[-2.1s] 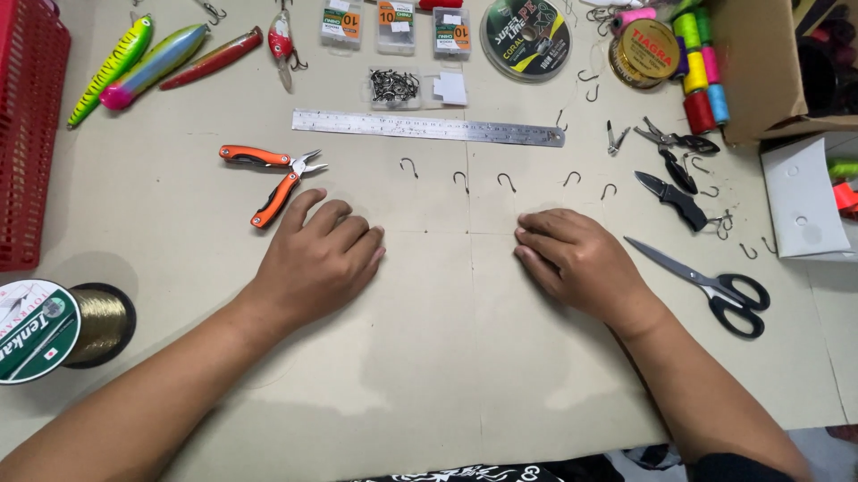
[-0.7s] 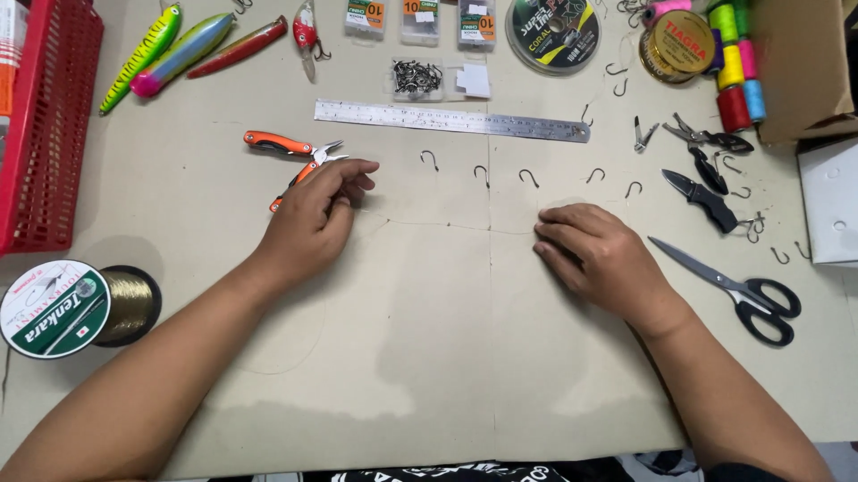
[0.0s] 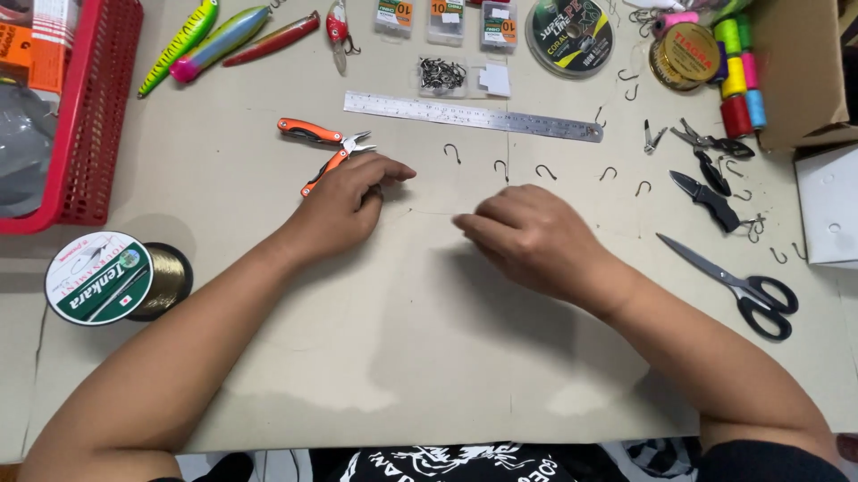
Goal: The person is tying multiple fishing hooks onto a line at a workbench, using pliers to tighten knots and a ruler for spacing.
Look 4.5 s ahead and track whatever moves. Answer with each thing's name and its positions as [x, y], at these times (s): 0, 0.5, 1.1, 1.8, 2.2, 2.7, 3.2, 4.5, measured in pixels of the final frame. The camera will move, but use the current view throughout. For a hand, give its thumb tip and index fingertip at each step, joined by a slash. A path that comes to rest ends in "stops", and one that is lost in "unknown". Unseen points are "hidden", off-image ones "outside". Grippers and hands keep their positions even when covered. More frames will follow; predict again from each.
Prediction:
thin clear fishing line: [449, 214] [400, 191] [435, 187] [440, 179] [452, 179] [428, 188] [438, 181] [429, 180]
left hand: [373, 192]/[410, 177] [384, 188]/[415, 169] [426, 199]/[430, 193] [425, 202]/[427, 199] stops
right hand: [471, 223]/[462, 221] [409, 196]/[402, 194] [440, 168]/[430, 164] [457, 152]/[446, 143] [486, 149]/[473, 179] [436, 183]/[424, 184] [453, 161]/[447, 182] [444, 166]/[435, 149]

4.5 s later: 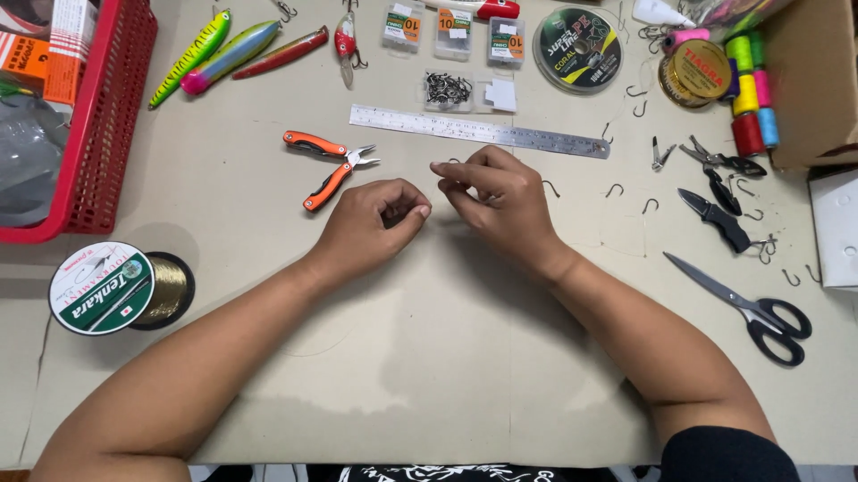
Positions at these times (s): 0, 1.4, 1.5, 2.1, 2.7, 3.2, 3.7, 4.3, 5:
thin clear fishing line: [432, 195] [422, 197] [423, 200] [417, 199] [416, 201] [420, 209] [427, 210] [430, 205] [469, 233]
left hand: [423, 214]/[424, 211] [414, 200]/[416, 199] [417, 204]/[418, 202] [412, 203]/[413, 196] [411, 202]/[418, 195] [415, 208]/[420, 202] [417, 217]/[429, 211] [412, 212]/[442, 201] [404, 211]/[433, 194]
right hand: [446, 182]/[437, 166] [422, 220]/[410, 177] [424, 220]/[414, 176] [426, 222]/[412, 184] [425, 222]/[408, 189] [428, 218]/[412, 194] [439, 207]/[420, 190] [442, 197]/[430, 188] [751, 101]/[748, 90]

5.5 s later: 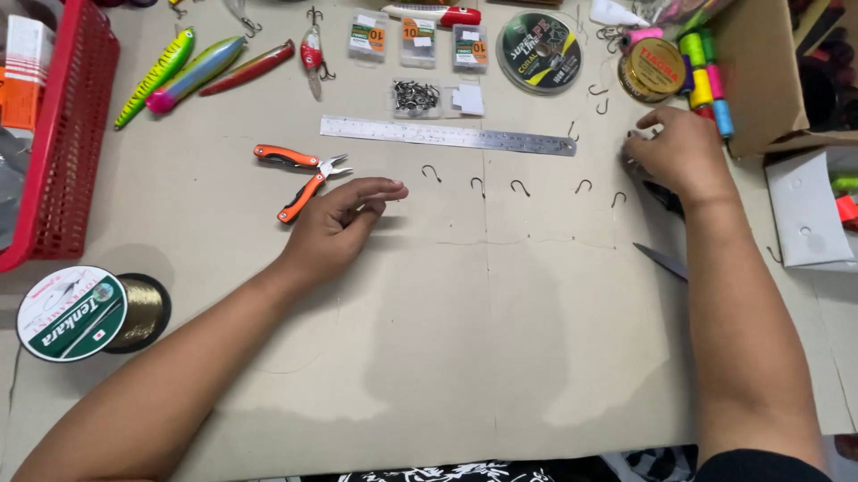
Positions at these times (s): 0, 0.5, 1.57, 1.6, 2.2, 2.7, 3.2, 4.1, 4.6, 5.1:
small metal nail clipper: [563, 138] [495, 121] [404, 181] [404, 181] [401, 184] [401, 186] [402, 188] [403, 193] stops
thin clear fishing line: [442, 241] [407, 201] [390, 204] [390, 204] [388, 205] [389, 206] [390, 208] [393, 213] stops
left hand: [374, 207]/[397, 190] [377, 202]/[389, 179] [379, 208]/[394, 171] [379, 209]/[394, 170] [378, 206]/[396, 170] [375, 208]/[395, 171] [377, 210]/[397, 170] [382, 220]/[397, 179] stops
right hand: [635, 139]/[639, 126] [508, 127]/[514, 77] [416, 191]/[407, 147] [416, 191]/[407, 148] [413, 196]/[402, 152] [414, 198]/[403, 157] [413, 197]/[403, 162] [411, 202]/[405, 176] [411, 203]/[405, 180] [411, 204]/[407, 184]

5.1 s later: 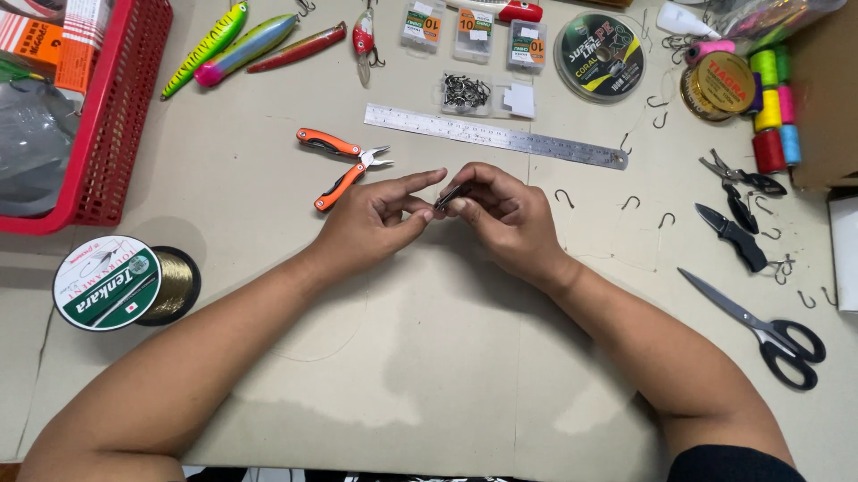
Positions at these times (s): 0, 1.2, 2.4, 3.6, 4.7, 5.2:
small metal nail clipper: [448, 195] [446, 190] [515, 136] [679, 163] stops
thin clear fishing line: [434, 214] [431, 211] [438, 209] [458, 215] [452, 213] [447, 197]
left hand: [424, 217]/[443, 177] [423, 216]/[441, 174] [426, 211]/[441, 174] [419, 214]/[439, 214] [429, 231]/[465, 232] [436, 215]/[431, 181]
right hand: [456, 204]/[453, 183] [457, 199]/[450, 165] [522, 145]/[534, 97] [472, 204]/[474, 225] [450, 199]/[441, 203] [454, 190]/[444, 186]

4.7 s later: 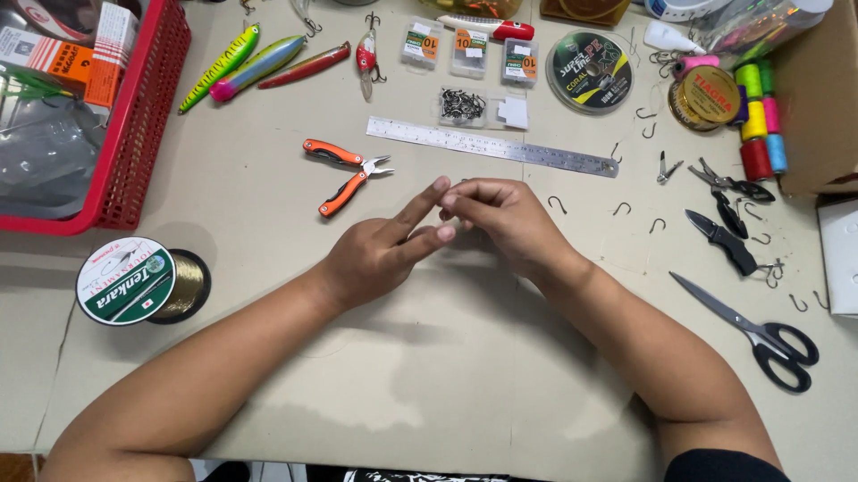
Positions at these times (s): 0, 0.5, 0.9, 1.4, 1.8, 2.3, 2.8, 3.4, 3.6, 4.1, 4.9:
thin clear fishing line: [448, 214] [444, 200] [431, 212] [438, 228] [429, 226] [426, 235] stops
left hand: [427, 231]/[459, 230] [433, 216]/[429, 185] [429, 219]/[431, 216] [433, 235]/[433, 229] [425, 233]/[433, 220] [438, 127]/[446, 121] [456, 81]/[464, 94] [450, 90]/[462, 96] [470, 79]/[474, 84] [471, 60]/[485, 57] [477, 89]/[479, 85]
right hand: [447, 201]/[438, 206] [449, 193]/[441, 190] [436, 206]/[431, 199] [453, 201]/[441, 199] [442, 213]/[433, 210] [432, 231]/[426, 232] [428, 239]/[424, 247] stops

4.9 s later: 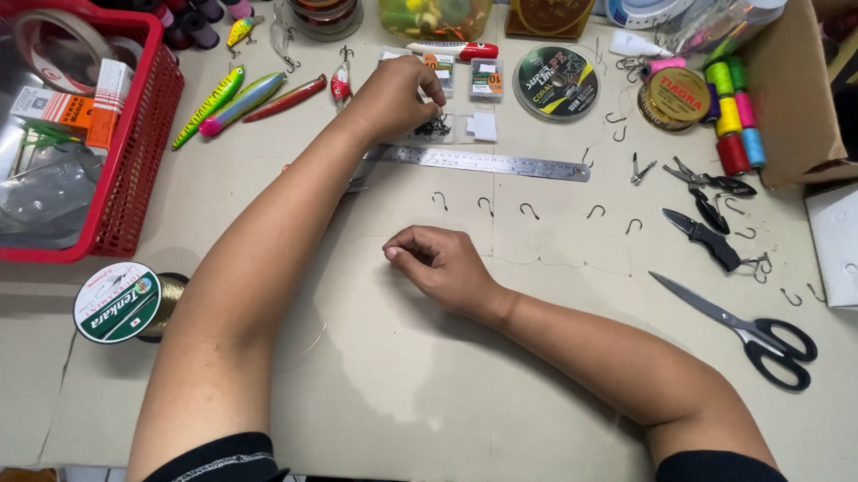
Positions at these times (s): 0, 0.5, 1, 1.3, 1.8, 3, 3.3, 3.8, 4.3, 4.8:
thin clear fishing line: [385, 249] [385, 248] [397, 228] [399, 219] [396, 221] [385, 231] [392, 230] [389, 231] [388, 233] [411, 192]
small black fishing hook: hidden [442, 82] [341, 156] [358, 176] [358, 205] [367, 205] [376, 212] [383, 233] [387, 234] [410, 194]
left hand: [437, 108]/[440, 105] [438, 87]/[437, 88] [340, 167]/[333, 142] [360, 201]/[361, 164] [355, 207]/[361, 184] [363, 209]/[368, 200] [367, 218]/[371, 210] [374, 237]/[368, 211] [376, 236]/[372, 230] [403, 196]/[396, 150]
right hand: [392, 250]/[391, 258] [394, 250]/[393, 257] [404, 233]/[395, 228] [409, 224]/[401, 221] [407, 222]/[399, 220] [393, 230]/[385, 228] [400, 229]/[396, 211] [400, 231]/[396, 219] [398, 229]/[393, 224] [420, 188]/[414, 187]

